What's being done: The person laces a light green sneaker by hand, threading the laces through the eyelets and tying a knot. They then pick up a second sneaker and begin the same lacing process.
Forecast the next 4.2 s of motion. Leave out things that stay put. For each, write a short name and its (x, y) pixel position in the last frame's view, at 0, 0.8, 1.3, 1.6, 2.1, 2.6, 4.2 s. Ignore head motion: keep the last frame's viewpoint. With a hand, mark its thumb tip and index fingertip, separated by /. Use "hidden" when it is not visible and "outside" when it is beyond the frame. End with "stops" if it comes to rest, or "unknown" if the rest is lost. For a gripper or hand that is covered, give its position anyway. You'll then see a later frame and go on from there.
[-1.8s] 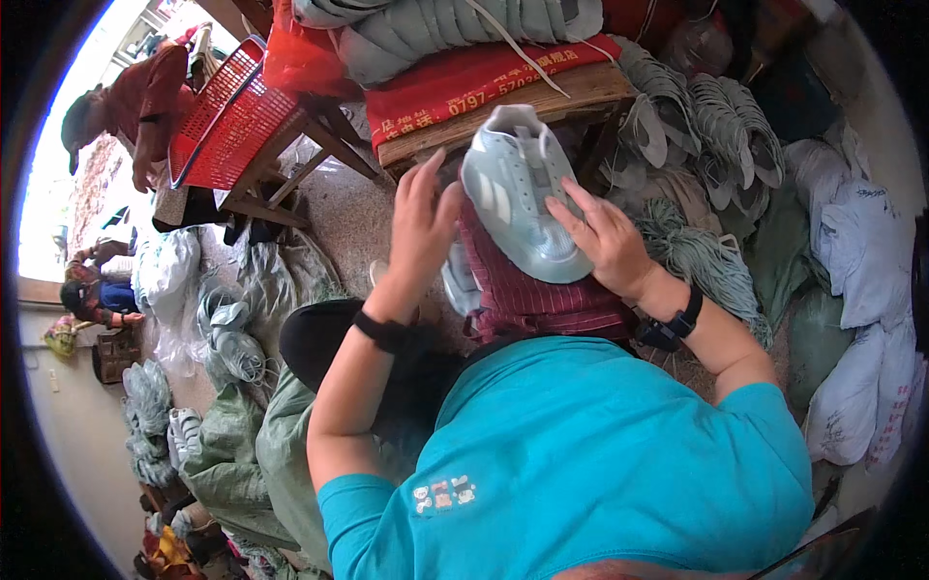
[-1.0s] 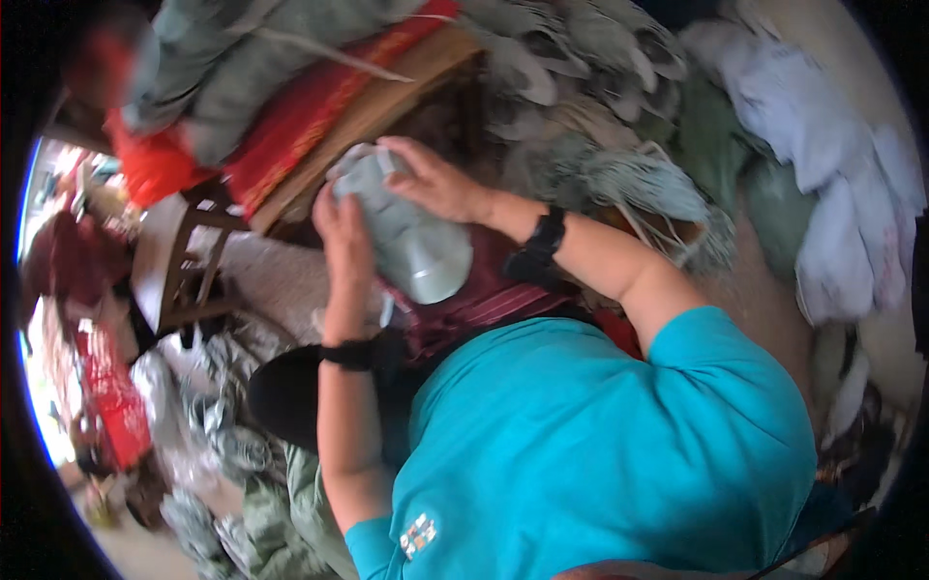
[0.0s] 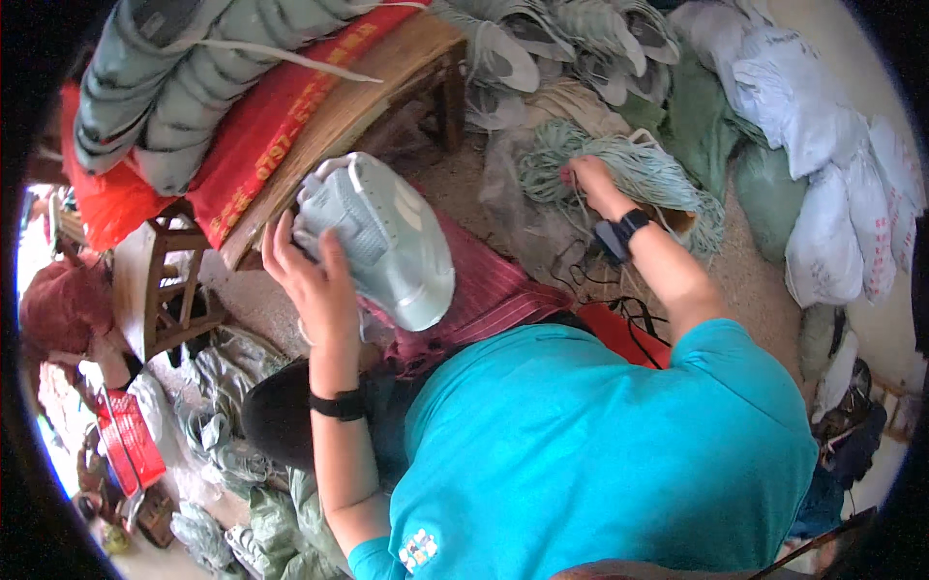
light green sneaker upper: (377, 239) (347, 271) (347, 271) (357, 255) (370, 246) stops
light green shoelace: (581, 177) (452, 217) (403, 278) (391, 256) (396, 237) stops
left hand: (328, 234)/(290, 211) (381, 306)/(384, 295) (402, 287)/(413, 291) (396, 286)/(400, 284) (402, 272)/(381, 247) (402, 271)/(383, 247) (408, 269)/(373, 251)
right hand: (568, 160)/(565, 166) (553, 122)/(553, 115) (412, 279)/(397, 275) (408, 240)/(409, 236) (407, 229)/(408, 222) stops

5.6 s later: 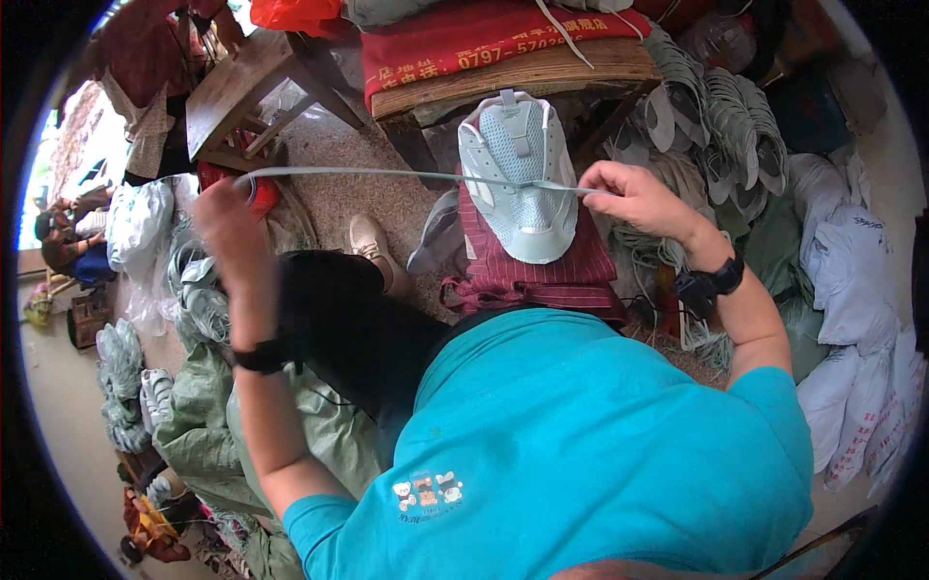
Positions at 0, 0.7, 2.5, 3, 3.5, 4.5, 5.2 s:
light green shoelace: (501, 181) (518, 183) (526, 183) (536, 173) (542, 175) (539, 174) (530, 177)
left hand: (236, 193)/(226, 185) (416, 167)/(430, 161) (505, 186)/(493, 178) (526, 143)/(520, 140) (533, 170)/(539, 155) (528, 161)/(527, 153) (510, 134)/(511, 132)
right hand: (589, 200)/(584, 192) (672, 175)/(667, 162) (549, 172)/(542, 148) (566, 178)/(544, 154) (556, 177)/(566, 164) (552, 173)/(559, 168) (520, 143)/(510, 137)

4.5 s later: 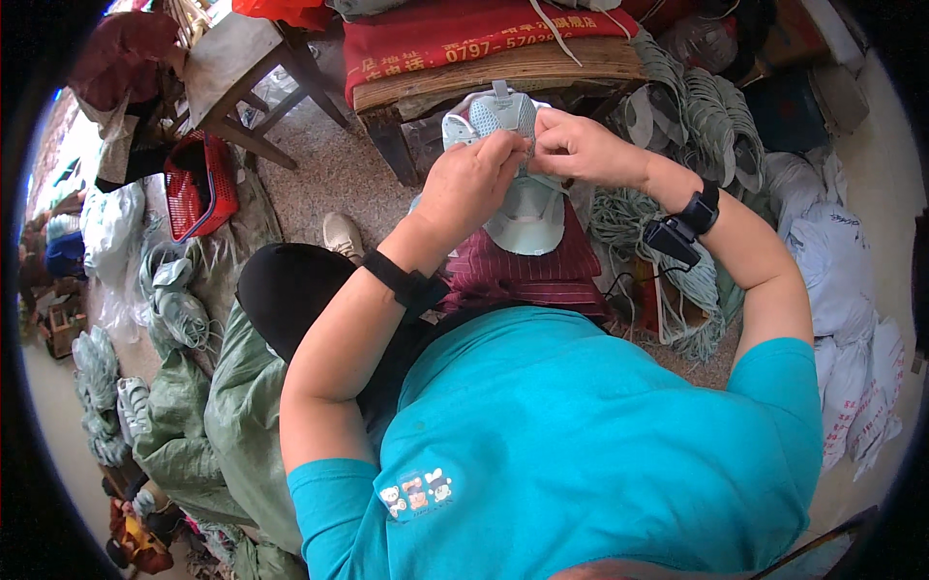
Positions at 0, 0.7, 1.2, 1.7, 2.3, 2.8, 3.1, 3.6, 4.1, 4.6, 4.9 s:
light green shoelace: (528, 171) (520, 173) (519, 149) (550, 253) (523, 150) (521, 162) (507, 168) stops
left hand: (518, 158)/(517, 149) (501, 130)/(502, 128) (465, 114)/(482, 102) (595, 312)/(593, 351) (493, 42)/(544, 93) (210, 123)/(208, 137) (131, 231)/(132, 225) (260, 167)/(271, 150) (470, 189)/(459, 180) (423, 173)/(426, 143) (415, 166)/(425, 143)
right hand: (541, 170)/(547, 165) (512, 138)/(501, 132) outside unknown

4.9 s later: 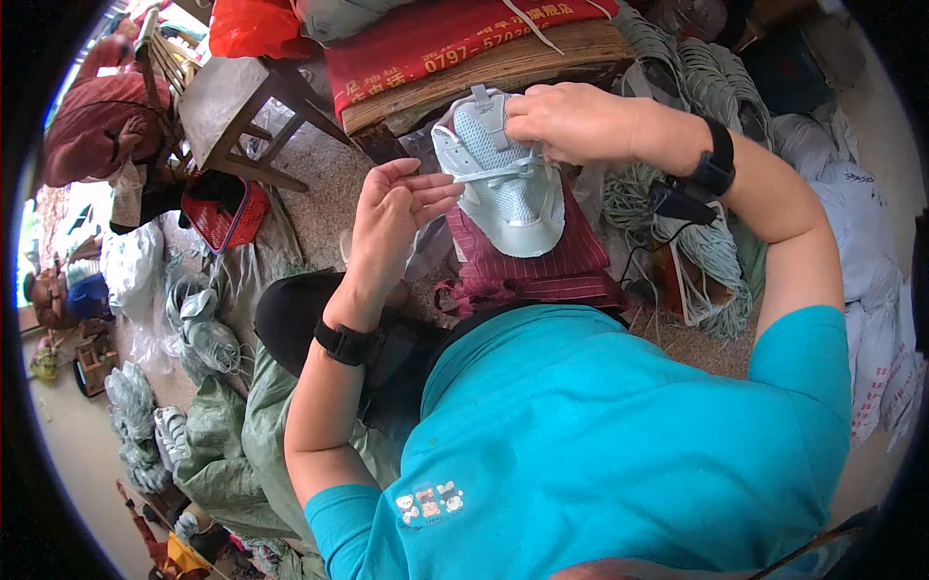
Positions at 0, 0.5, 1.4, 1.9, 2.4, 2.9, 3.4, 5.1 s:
light green shoelace: (496, 173) (498, 171) (467, 173) (488, 186) (488, 182) (501, 172) (505, 168) (500, 175)
left hand: (410, 181)/(417, 157) (386, 150)/(402, 120) (417, 155)/(429, 146) (450, 172)/(452, 173) (467, 181)/(465, 178) (476, 183)/(474, 159) (473, 174)/(456, 171) (462, 188)/(459, 185)
right hand: (550, 151)/(531, 137) (534, 159)/(541, 150) (456, 163)/(455, 188) (502, 177)/(495, 183) (504, 179)/(494, 183) (526, 133)/(498, 123) (527, 110)/(511, 108) outside

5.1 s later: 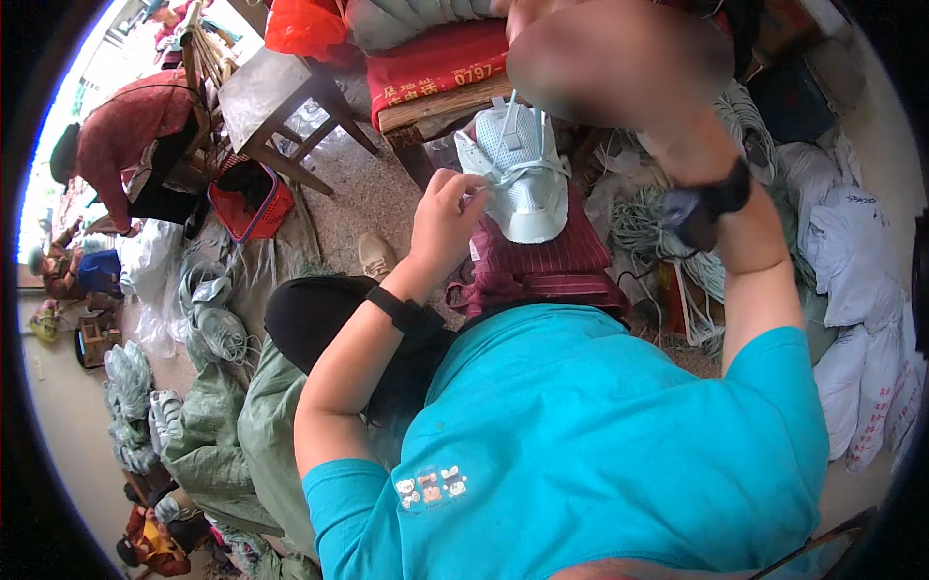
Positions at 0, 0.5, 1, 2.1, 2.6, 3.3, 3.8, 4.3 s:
light green sneaker upper: (517, 171) (512, 168) (544, 184) (520, 170) stops
light green shoelace: (517, 165) (532, 166) (551, 168) (520, 162) (517, 170) (515, 177) (517, 171) (518, 166)
left hand: (482, 186)/(480, 183) (483, 175)/(476, 167) (413, 61)/(448, 63) (210, 209)/(217, 203) (419, 144)/(441, 150) (483, 175)/(485, 198) (474, 174)/(482, 146) (489, 157)/(481, 166)

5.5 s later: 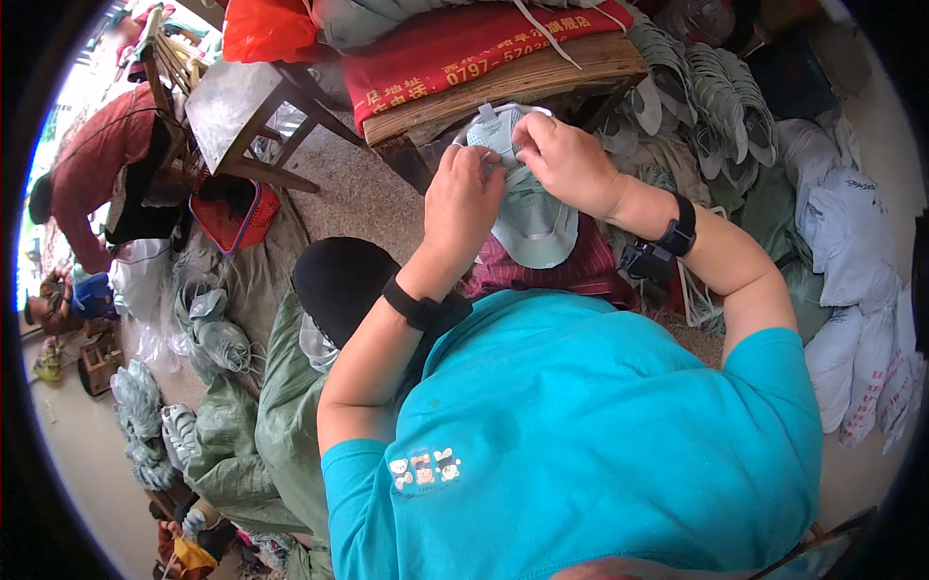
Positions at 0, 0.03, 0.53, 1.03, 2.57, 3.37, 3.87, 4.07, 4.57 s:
light green sneaker upper: (520, 186) (520, 186) (517, 186) (524, 167) (529, 185) (518, 186) stops
light green shoelace: (514, 174) (514, 174) (495, 184) (521, 171) (526, 175) (519, 167) (524, 170) (517, 169) (513, 169)
left hand: (500, 172)/(492, 160) (501, 171)/(492, 159) (460, 153)/(463, 154) (490, 180)/(485, 171) (510, 175)/(506, 157) (277, 175)/(294, 182) (499, 193)/(484, 189) (483, 193)/(478, 183) (479, 187)/(470, 179)
right hand: (525, 149)/(525, 136) (524, 149)/(524, 136) (505, 167)/(499, 158) (451, 327)/(448, 328) (541, 161)/(545, 154) (705, 79)/(714, 78) (689, 43)/(684, 47) (675, 32)/(656, 29) (692, 39)/(694, 42)

